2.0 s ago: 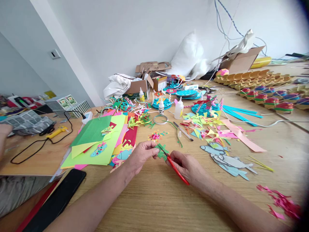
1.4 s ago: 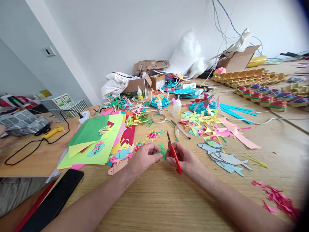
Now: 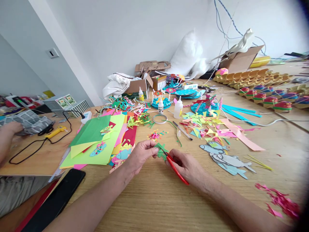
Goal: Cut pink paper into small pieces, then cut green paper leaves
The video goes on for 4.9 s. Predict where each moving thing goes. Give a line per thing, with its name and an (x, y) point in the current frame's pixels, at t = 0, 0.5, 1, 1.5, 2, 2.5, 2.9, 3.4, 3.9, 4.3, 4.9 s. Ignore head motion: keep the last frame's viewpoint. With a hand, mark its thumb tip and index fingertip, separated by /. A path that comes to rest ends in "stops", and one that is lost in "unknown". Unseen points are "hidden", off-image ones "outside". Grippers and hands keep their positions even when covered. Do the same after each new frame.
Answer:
red-handled scissors: (174, 167) (173, 165) (175, 155) (176, 164) (174, 167) (174, 167) (174, 165) (175, 155) (175, 157) (174, 165) (174, 167)
green paper strip: (161, 148) (160, 148) (165, 152) (157, 145) (161, 148) (161, 148) (160, 149) (165, 153) (163, 150) (156, 143) (160, 147)
left hand: (160, 150)/(160, 152) (159, 150)/(157, 152) (168, 160)/(164, 160) (159, 147)/(158, 149) (161, 149)/(161, 150) (160, 150)/(160, 151) (160, 150)/(159, 151) (168, 161)/(164, 159) (164, 153)/(162, 157) (157, 144)/(156, 148) (160, 148)/(161, 151)
right hand: (166, 159)/(172, 166) (166, 159)/(173, 166) (165, 160)/(171, 156) (168, 157)/(173, 163) (166, 160)/(171, 165) (166, 159)/(171, 166) (166, 159)/(173, 166) (165, 163)/(171, 157) (169, 157)/(173, 158) (167, 158)/(172, 165) (168, 159)/(172, 166)

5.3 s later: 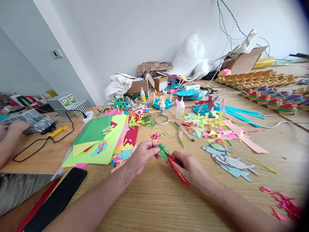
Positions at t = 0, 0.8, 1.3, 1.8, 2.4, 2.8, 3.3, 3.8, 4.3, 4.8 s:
red-handled scissors: (175, 167) (178, 155) (177, 155) (180, 152) (179, 151) (182, 160) (193, 200) (215, 190) (187, 170) (186, 170)
green paper strip: (162, 148) (168, 155) (168, 155) (170, 158) (170, 157) (165, 149) (172, 165) (147, 146) (174, 171) (177, 173)
left hand: (162, 149)/(162, 151) (167, 159)/(165, 161) (167, 159)/(166, 161) (172, 157)/(169, 159) (168, 161)/(169, 162) (167, 152)/(165, 152) (174, 167)/(171, 167) (149, 151)/(147, 149) (174, 175)/(173, 177) (179, 178)/(176, 179)
right hand: (169, 160)/(173, 168) (169, 161)/(174, 156) (167, 162)/(173, 157) (170, 159)/(175, 152) (170, 159)/(177, 153) (174, 154)/(180, 160) (187, 189)/(193, 198) (201, 184)/(206, 193) (178, 175)/(181, 169) (178, 175)/(182, 172)

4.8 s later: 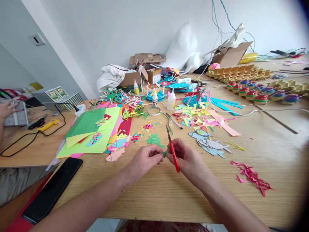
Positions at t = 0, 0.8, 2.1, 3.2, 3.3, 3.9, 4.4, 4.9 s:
red-handled scissors: (172, 150) (177, 177) (185, 190) (182, 155) (180, 156) (181, 183) (180, 183) (181, 186)
green paper strip: (165, 153) (163, 148) (170, 161) (170, 161) (169, 161) (164, 155) (166, 157) (166, 159)
left hand: (166, 157)/(164, 158) (163, 149)/(163, 153) (172, 162)/(170, 166) (170, 164)/(171, 168) (170, 162)/(169, 168) (165, 154)/(164, 160) (168, 156)/(166, 161) (167, 160)/(166, 165)
right hand: (166, 155)/(169, 152) (171, 168)/(176, 175) (179, 180)/(183, 193) (170, 158)/(176, 155) (169, 157)/(174, 154) (172, 173)/(176, 181) (172, 173)/(177, 183) (172, 175)/(178, 186)

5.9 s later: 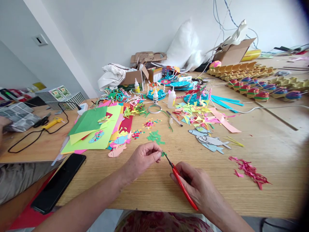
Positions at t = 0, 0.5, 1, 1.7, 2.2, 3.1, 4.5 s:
red-handled scissors: (180, 182) (179, 182) (179, 184) (179, 185) (179, 186) (178, 185) (179, 188)
left hand: (164, 154)/(162, 156) (164, 155)/(163, 159) (161, 155)/(160, 159) (161, 156)/(160, 159) (161, 157)/(160, 161) (164, 160)/(163, 161) (163, 161)/(161, 163)
right hand: (172, 171)/(178, 183) (170, 172)/(176, 183) (171, 173)/(177, 185) (170, 175)/(177, 187) (170, 175)/(178, 188) (171, 175)/(178, 187) (171, 177)/(179, 191)

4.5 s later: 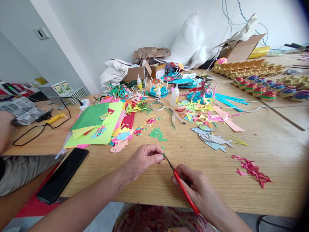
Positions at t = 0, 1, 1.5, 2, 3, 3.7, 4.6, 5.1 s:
red-handled scissors: (181, 184) (191, 180) (190, 177) (197, 172) (202, 159) (186, 136) (183, 168) (184, 168)
left hand: (165, 157)/(163, 159) (141, 140)/(140, 142) (137, 131)/(136, 136) (152, 141)/(155, 143) (172, 141)/(171, 140) (175, 141)/(173, 145) (174, 139)/(173, 143) (177, 143)/(177, 147)
right hand: (172, 173)/(180, 186) (182, 172)/(189, 181) (186, 172)/(191, 179) (192, 166)/(199, 174) (190, 160)/(194, 160) (179, 140)/(181, 136) (178, 160)/(179, 165) (178, 159)/(181, 167)

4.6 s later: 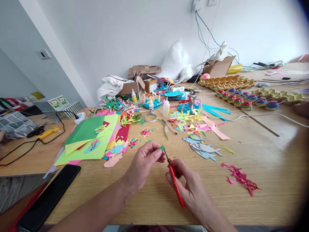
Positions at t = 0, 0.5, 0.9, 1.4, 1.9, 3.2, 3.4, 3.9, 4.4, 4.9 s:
red-handled scissors: (174, 179) (175, 179) (176, 183) (176, 187) (177, 190) (176, 160) (175, 171) (173, 184) (173, 185) (174, 188)
small green paper piece: (162, 148) (165, 152) (164, 154) (162, 157) (159, 159) (164, 165) (161, 163) (159, 159) (159, 161) (158, 162)
left hand: (164, 151)/(164, 154) (166, 155)/(167, 159) (165, 156)/(165, 159) (163, 155)/(161, 158) (161, 156)/(158, 161) (167, 167)/(165, 171) (164, 163)/(162, 166) (161, 160)/(160, 164) (161, 163)/(161, 166) (158, 164)/(157, 165)
right hand: (169, 172)/(171, 177) (169, 171)/(172, 179) (169, 173)/(174, 183) (168, 176)/(175, 188) (169, 180)/(177, 193) (165, 161)/(170, 160) (167, 166)/(171, 170) (166, 176)/(170, 183) (167, 176)/(171, 184) (168, 178)/(174, 188)

